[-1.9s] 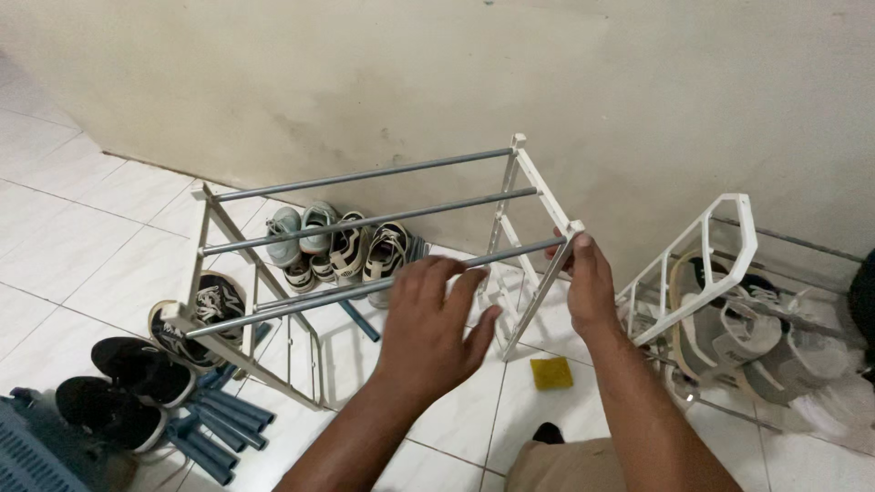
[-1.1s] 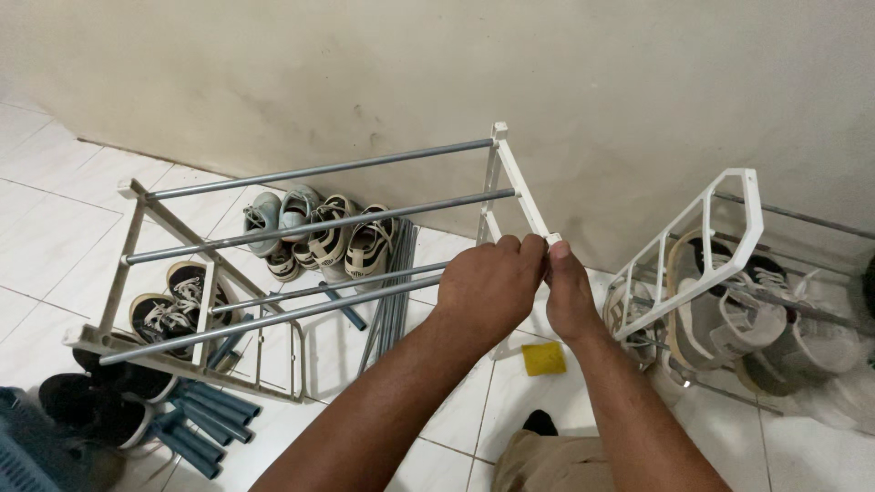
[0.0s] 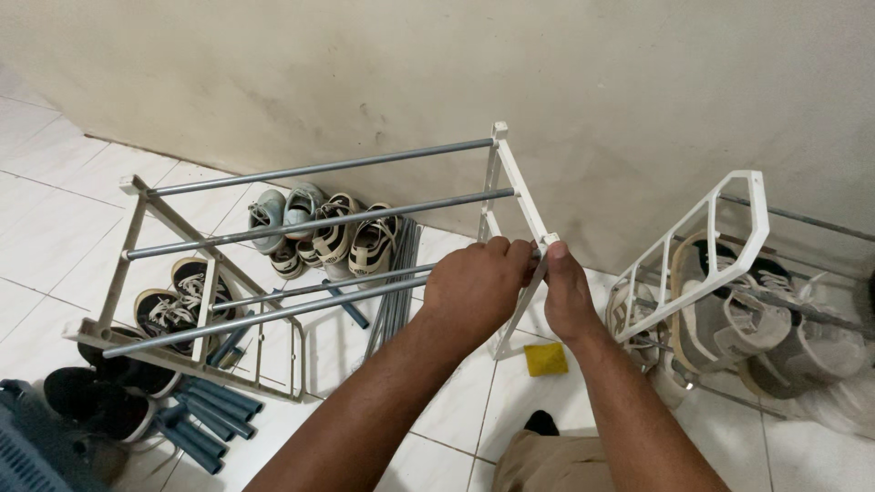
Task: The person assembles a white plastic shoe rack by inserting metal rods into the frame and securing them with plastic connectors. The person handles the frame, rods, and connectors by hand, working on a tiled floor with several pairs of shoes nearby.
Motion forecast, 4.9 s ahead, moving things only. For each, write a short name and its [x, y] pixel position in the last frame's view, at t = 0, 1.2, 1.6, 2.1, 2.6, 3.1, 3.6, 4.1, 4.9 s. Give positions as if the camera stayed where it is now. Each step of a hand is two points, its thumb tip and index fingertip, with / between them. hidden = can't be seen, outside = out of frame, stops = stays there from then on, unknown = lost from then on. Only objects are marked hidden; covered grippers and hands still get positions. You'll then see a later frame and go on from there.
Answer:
left hand: [528, 275]/[513, 265] [530, 268]/[518, 274] [530, 271]/[514, 265] [505, 274]/[480, 278] [510, 267]/[484, 286] [522, 274]/[502, 270] [517, 270]/[500, 289] [482, 291]/[456, 266] [442, 287]/[425, 299]

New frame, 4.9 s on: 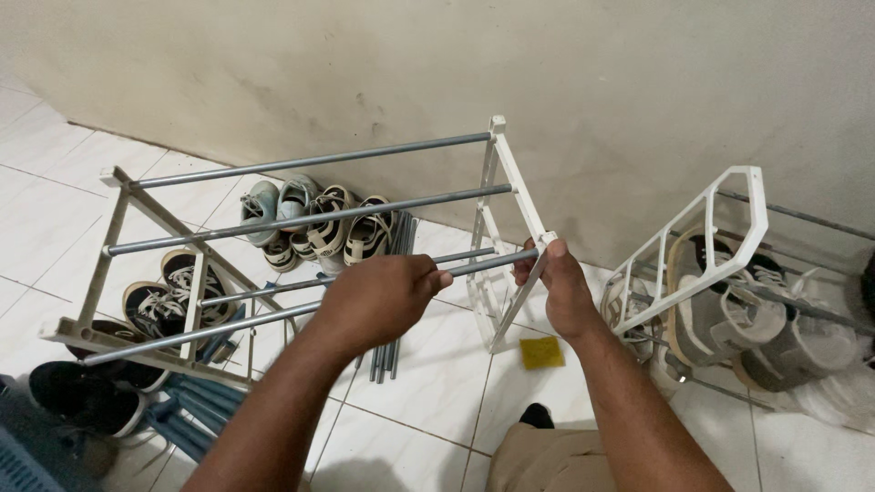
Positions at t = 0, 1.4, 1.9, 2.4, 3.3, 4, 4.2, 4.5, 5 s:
left hand: [443, 277]/[425, 290] [452, 273]/[425, 302] [454, 273]/[426, 291] [478, 276]/[445, 288] [510, 267]/[480, 273] [515, 271]/[493, 260] [523, 271]/[508, 259] [529, 269]/[511, 261] [517, 266]/[511, 276]

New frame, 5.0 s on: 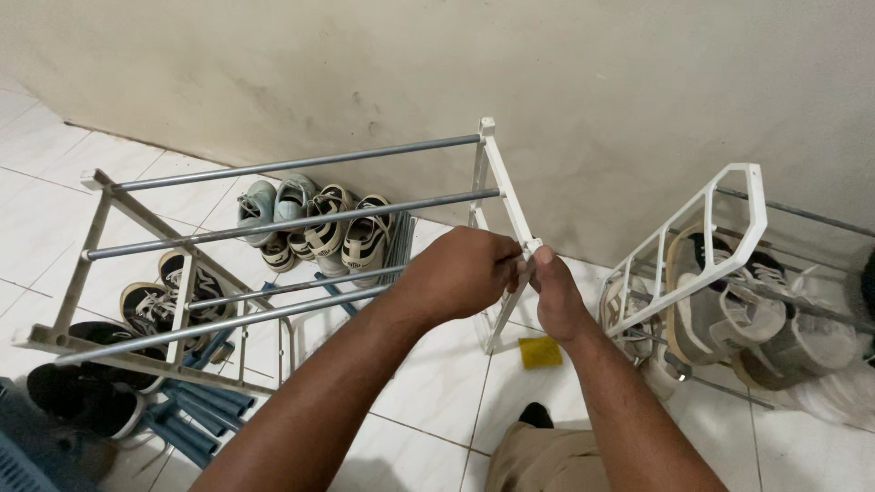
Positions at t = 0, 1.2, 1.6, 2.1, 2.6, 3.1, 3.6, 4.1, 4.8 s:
gray metal rod: [294, 309] [294, 317] [303, 309] [300, 307] [292, 317] [286, 318] [306, 308] [299, 314] [312, 306]
left hand: [513, 269]/[507, 278] [509, 268]/[494, 281] [508, 265]/[509, 271] [526, 269]/[506, 262] [528, 271]/[508, 267] [523, 270]/[508, 266] [519, 275]/[504, 262] [519, 275]/[501, 273] [482, 279]/[466, 258]

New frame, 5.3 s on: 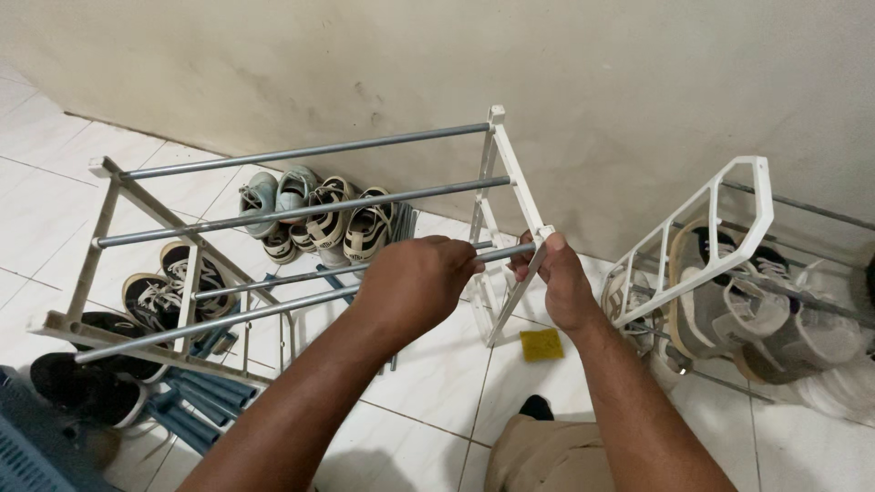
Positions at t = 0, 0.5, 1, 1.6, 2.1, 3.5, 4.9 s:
white plastic shoe rack frame: [310, 247] [306, 248] [312, 247] [315, 246] [336, 252] [326, 255] [326, 255]
gray metal rod: [306, 302] [306, 315] [312, 299] [331, 326] [353, 305] [423, 354] [407, 294]
left hand: [478, 267]/[464, 271] [474, 267]/[459, 282] [453, 279]/[442, 257] [430, 265]/[422, 269] [360, 296]/[353, 293] [313, 374]/[287, 350] [319, 356]/[294, 334]
right hand: [558, 235]/[521, 251] [553, 240]/[517, 250] [562, 231]/[526, 250] [567, 231]/[534, 257] [529, 251]/[543, 219] [418, 363]/[438, 366] [402, 315]/[412, 300]

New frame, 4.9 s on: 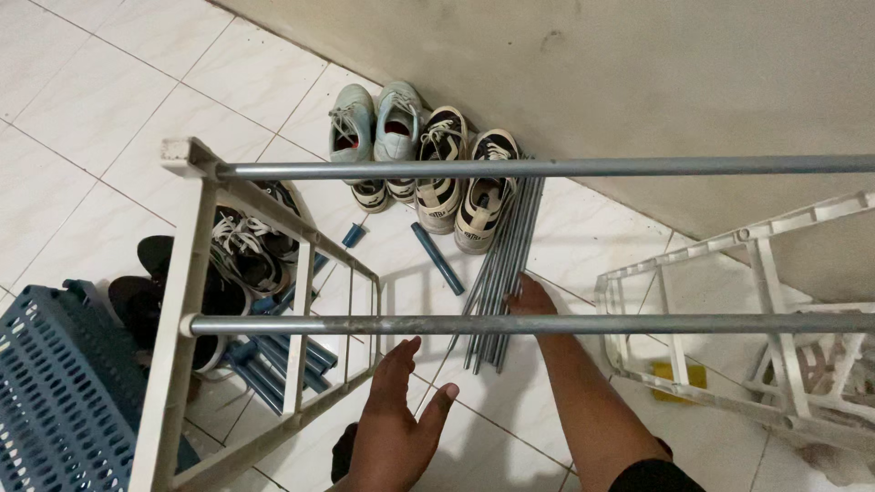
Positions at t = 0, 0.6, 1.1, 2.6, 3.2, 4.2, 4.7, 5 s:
white plastic shoe rack frame: [520, 307] [520, 307] [520, 307] [632, 371] [629, 369] [643, 392] [643, 390] [637, 379]
gray metal rod: [547, 324] [547, 324] [547, 324] [664, 192] [671, 199] [695, 202] [695, 199] [682, 191]
left hand: [451, 390]/[411, 342] [466, 392]/[422, 336] outside/[19, 384] [271, 349]/[323, 361] [290, 354]/[330, 369] [288, 381]/[334, 391] [294, 378]/[342, 381] [285, 370]/[339, 366]
right hand: [504, 294]/[516, 275] [522, 323]/[531, 296] [514, 460]/[499, 408] [310, 419]/[351, 380] [311, 423]/[374, 403] [290, 475]/[342, 488] [291, 480]/[343, 480] [308, 448]/[365, 416]

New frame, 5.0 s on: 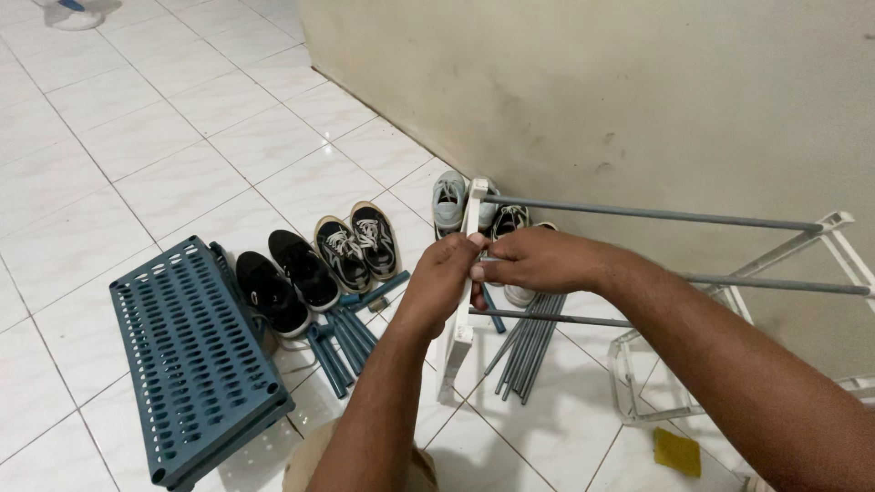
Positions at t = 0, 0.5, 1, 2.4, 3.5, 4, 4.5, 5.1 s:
white plastic shoe rack frame: [637, 306] [628, 303] [601, 291] [542, 288] stops
gray metal rod: [677, 277] [649, 266] [619, 258] [560, 260] stops
left hand: [477, 236]/[489, 254] [463, 232]/[480, 245] [453, 227]/[463, 245] [802, 323]/[808, 317] [818, 321]/[793, 328] [800, 330]/[789, 316] [811, 317]/[779, 319] [804, 319]/[819, 312]
right hand: [478, 274]/[491, 288] [470, 273]/[470, 243] [570, 288]/[586, 231] [863, 338]/[814, 342] [855, 335]/[802, 338] [868, 336]/[812, 340] stops

